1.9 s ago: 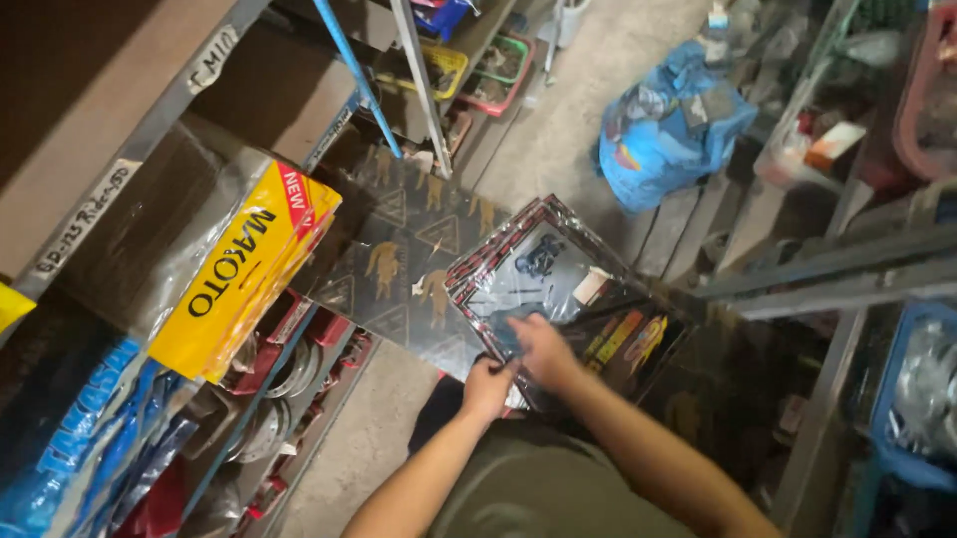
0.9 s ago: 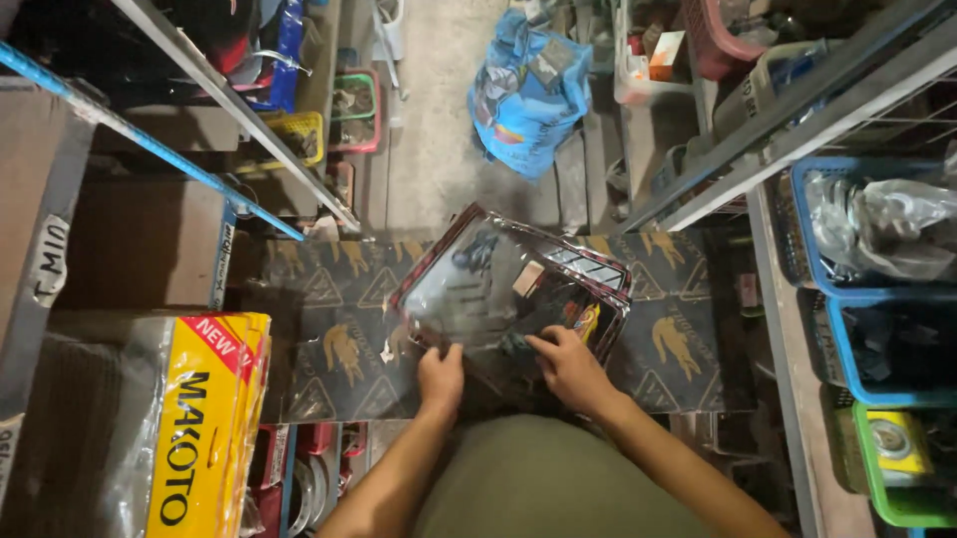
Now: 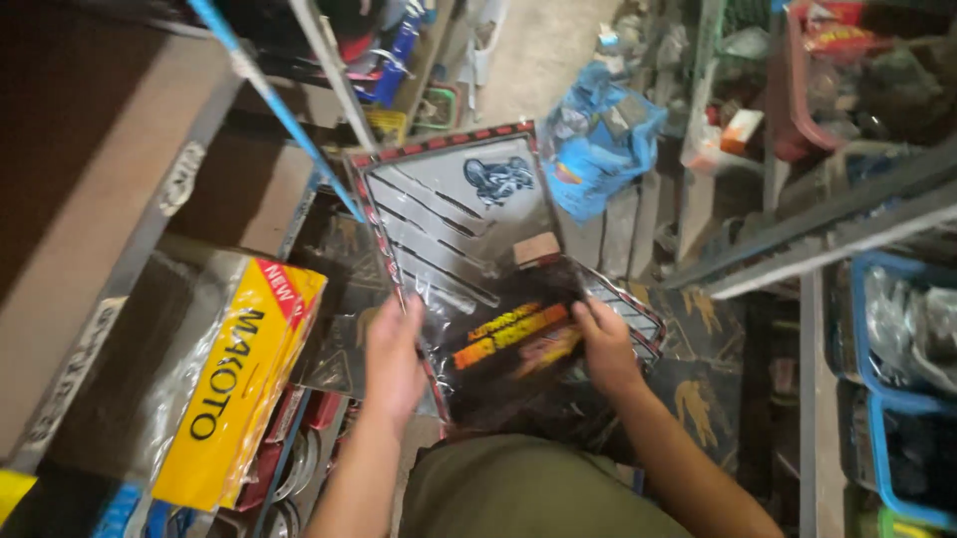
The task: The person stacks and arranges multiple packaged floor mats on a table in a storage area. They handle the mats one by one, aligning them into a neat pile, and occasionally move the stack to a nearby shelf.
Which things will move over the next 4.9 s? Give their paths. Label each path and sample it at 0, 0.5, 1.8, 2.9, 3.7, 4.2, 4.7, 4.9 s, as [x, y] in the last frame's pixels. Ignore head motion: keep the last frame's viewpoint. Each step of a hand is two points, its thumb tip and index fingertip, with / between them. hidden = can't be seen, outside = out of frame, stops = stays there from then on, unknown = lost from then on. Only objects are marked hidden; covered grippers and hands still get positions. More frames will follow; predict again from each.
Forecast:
gray and black GRS motorcycle cable packet: [476, 281] [377, 276] [98, 287] [92, 287] [97, 272] [85, 259] stops
blue-gray wiping cloth: hidden hidden hidden hidden hidden hidden [588, 351] [566, 356]
black cable packet with small yellow label: [556, 361] [556, 361] [556, 361] [556, 361] [556, 361] [556, 361] [566, 344] [569, 358]
left hand: [405, 307]/[413, 299] [348, 415]/[331, 383] [99, 495]/[122, 477] [52, 500]/[101, 483] [40, 465]/[86, 445] [457, 308]/[454, 304] [518, 330]/[501, 286] [503, 344]/[494, 310]
right hand: [580, 307]/[568, 302] [488, 283]/[483, 288] [187, 231]/[179, 208] [174, 233]/[165, 215] [167, 211]/[164, 192] [469, 268]/[464, 257] [581, 378]/[606, 354] [543, 382]/[552, 355]

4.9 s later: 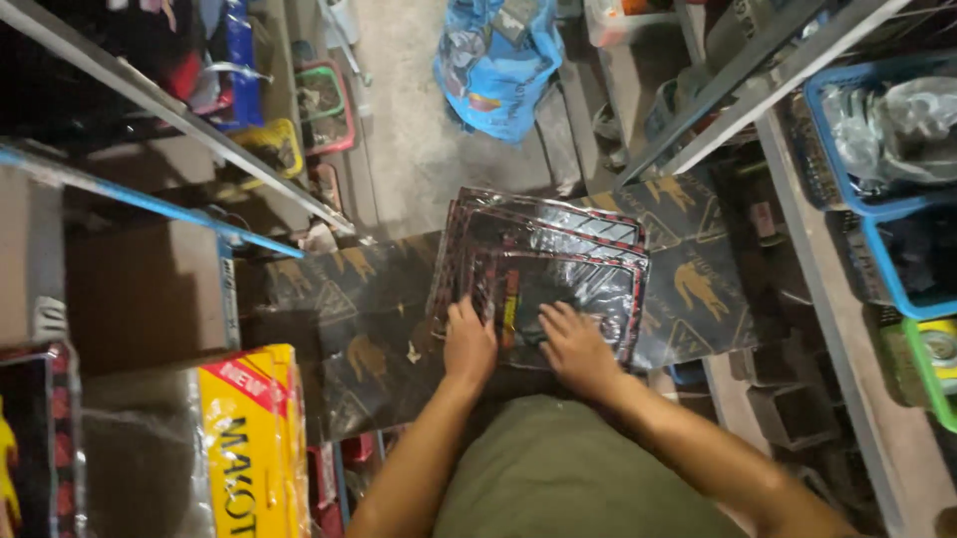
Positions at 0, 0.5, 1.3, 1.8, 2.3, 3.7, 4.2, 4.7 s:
blue-gray wiping cloth: [553, 311] [481, 286] [502, 287] [575, 284] [525, 335] [472, 250] [459, 325] [470, 314]
black cable packet with small yellow label: [556, 311] [538, 324] [547, 336] [526, 281] [538, 280] [502, 297] [501, 284] [496, 267]
left hand: [491, 325]/[468, 297] [478, 349]/[464, 309] [468, 317]/[470, 317] [450, 302]/[458, 304] [501, 343]/[481, 308] [443, 357]/[442, 341] [431, 296]/[434, 279] [440, 310]/[433, 280]
right hand: [543, 345]/[540, 316] [469, 323]/[456, 294] [489, 312]/[484, 285] [554, 300]/[551, 269] [520, 379]/[504, 364] [470, 279]/[463, 248] [438, 365]/[430, 344] [467, 358]/[461, 337]

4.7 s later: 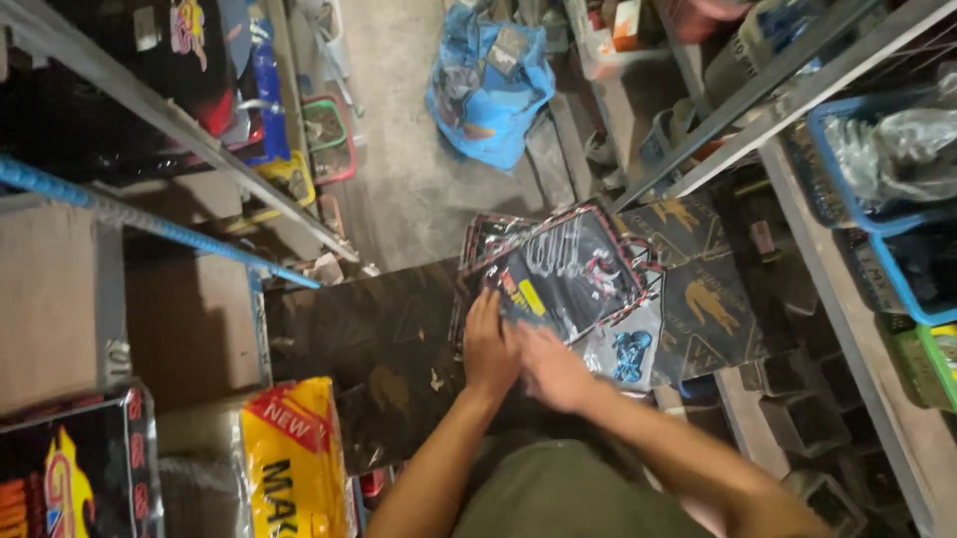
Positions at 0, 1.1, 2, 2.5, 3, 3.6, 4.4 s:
blue-gray wiping cloth: [526, 329] [594, 301] [600, 240] [642, 308] [636, 335] [603, 236] [555, 270]
black cable packet with small yellow label: [561, 279] [584, 296] [573, 305] [592, 297] [605, 297] [577, 298] [578, 300]
left hand: [506, 325]/[498, 295] [588, 375]/[571, 355] [553, 352]/[530, 310] [548, 348]/[524, 300] [545, 325]/[534, 298] [598, 340]/[599, 316] [603, 349]/[601, 321]
right hand: [527, 373]/[518, 353] [595, 337]/[585, 303] [587, 272]/[592, 237] [620, 329]/[627, 302] [617, 358]/[622, 327] [591, 255]/[588, 224] [551, 274]/[538, 257]

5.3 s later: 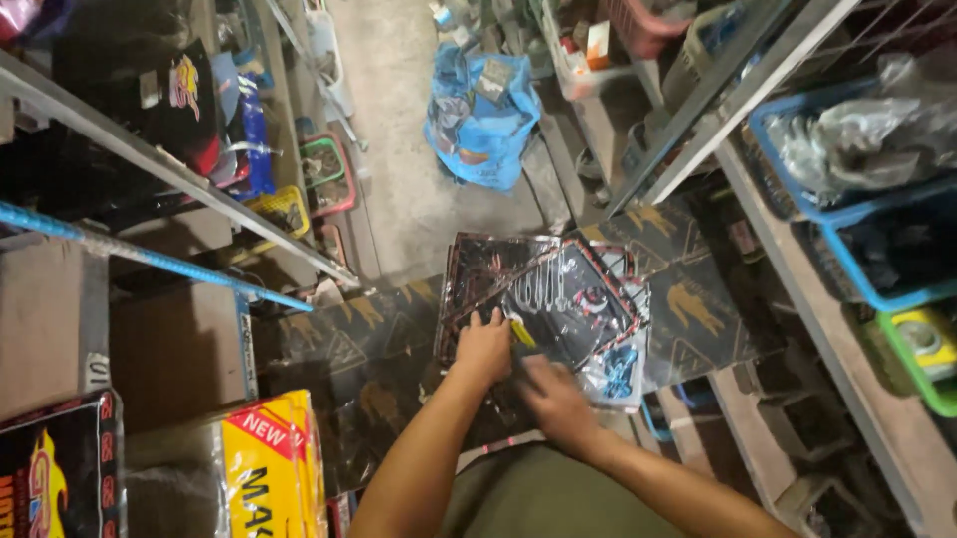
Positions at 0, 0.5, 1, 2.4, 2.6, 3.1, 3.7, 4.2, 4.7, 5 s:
blue-gray wiping cloth: [532, 362] [548, 363] [596, 266] [482, 342] [532, 271] [505, 341] [523, 302] [560, 235] [478, 279] [451, 347]
black cable packet with small yellow label: [556, 306] [550, 309] [545, 316] [513, 333] [515, 321] [531, 296] [528, 295] [533, 300] [543, 297] [528, 307]
left hand: [498, 352]/[501, 324] [507, 349]/[501, 329] [579, 393]/[549, 351] [478, 385]/[461, 359] [483, 392]/[465, 352] [491, 344]/[474, 324] [479, 348]/[476, 335] [507, 370]/[488, 346] [510, 369]/[499, 356] [467, 384]/[462, 369]
right hand: [531, 400]/[520, 379] [545, 387]/[536, 373] [595, 290]/[587, 256] [491, 359]/[468, 345] [531, 290]/[519, 263] [494, 381]/[483, 352] [517, 313]/[507, 290] [556, 257]/[552, 230] [482, 303]/[466, 282] [477, 384]/[468, 382]

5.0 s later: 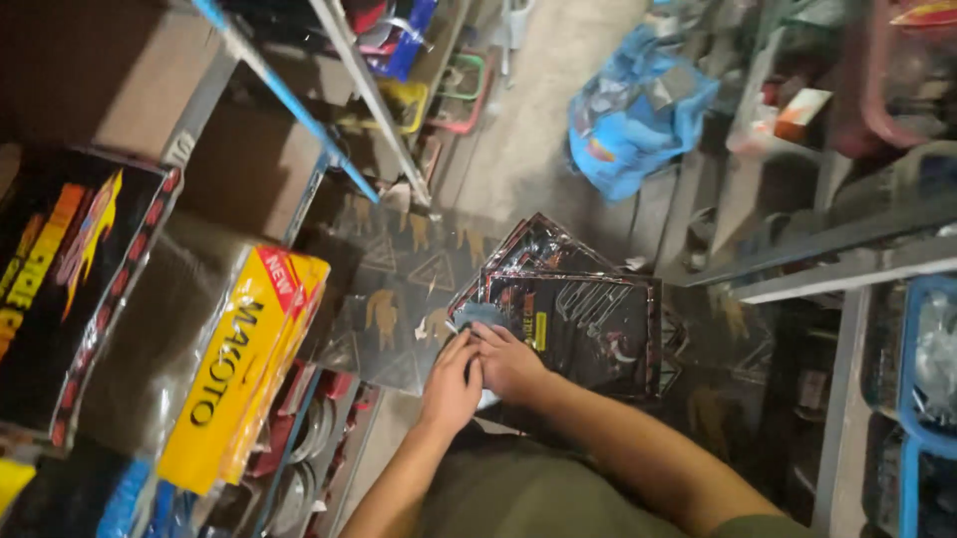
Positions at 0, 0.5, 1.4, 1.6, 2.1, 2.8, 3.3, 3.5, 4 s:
blue-gray wiping cloth: [481, 321] [596, 283] [626, 378] [658, 356] [542, 281] [663, 308] [553, 271] [503, 278] [534, 366]
black cable packet with small yellow label: [571, 332] [560, 325] [581, 321] [587, 324] [584, 322] [586, 331] [558, 323] [546, 327] [565, 326]
left hand: [476, 364]/[479, 348] [492, 369]/[485, 357] [571, 396]/[594, 361] [576, 395]/[592, 346] [580, 403]/[578, 372] [584, 409]/[585, 363] [472, 294]/[477, 280] [451, 273]/[458, 259] [522, 325]/[539, 299]
right hand: [484, 367]/[477, 360] [588, 297]/[592, 269] [605, 394]/[627, 373] [645, 373]/[668, 349] [537, 289]/[534, 270] [646, 307]/[651, 293] [532, 296]/[535, 259] [488, 305]/[481, 277] [506, 379]/[501, 359]

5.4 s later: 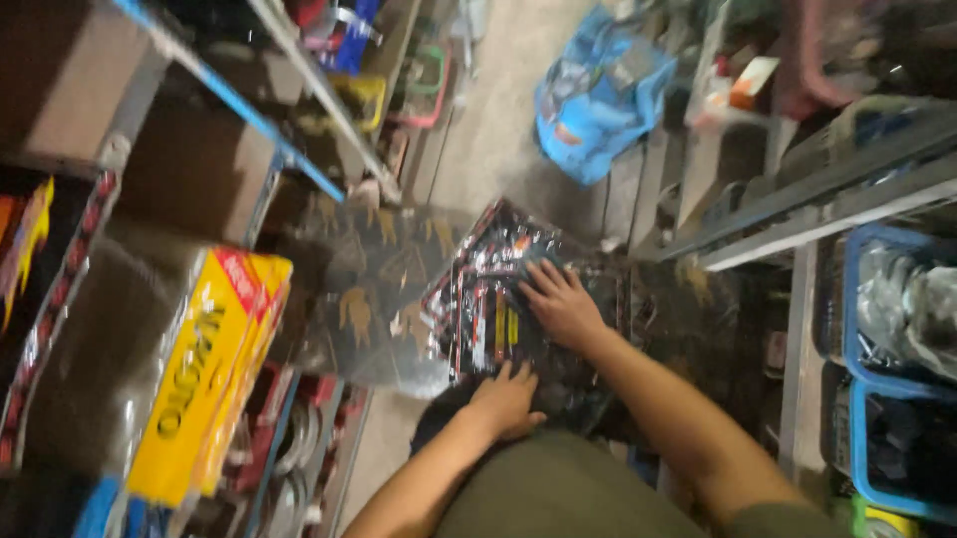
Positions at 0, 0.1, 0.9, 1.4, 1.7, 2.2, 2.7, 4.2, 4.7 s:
blue-gray wiping cloth: [541, 275] [555, 281] [490, 350] [597, 353] [613, 327] [520, 288] [488, 309] [586, 321] [583, 286]
black cable packet with small yellow label: [538, 329] [541, 324] [552, 313] [550, 303] [542, 306] [549, 315] [542, 321] [547, 294] [538, 316]
left hand: [542, 418]/[532, 376] [532, 390]/[524, 364] [512, 320]/[495, 290] [506, 351]/[502, 299] [499, 352]/[495, 303] [501, 365]/[464, 301] [489, 391]/[458, 329] [515, 358]/[516, 311] [508, 358]/[504, 345]
right hand: [532, 304]/[522, 285] [547, 303]/[543, 281] [456, 365]/[461, 348] [570, 361]/[593, 341] [578, 337]/[601, 314] [512, 314]/[505, 284] [482, 347]/[468, 323] [559, 323]/[572, 300] [567, 301]/[565, 271]

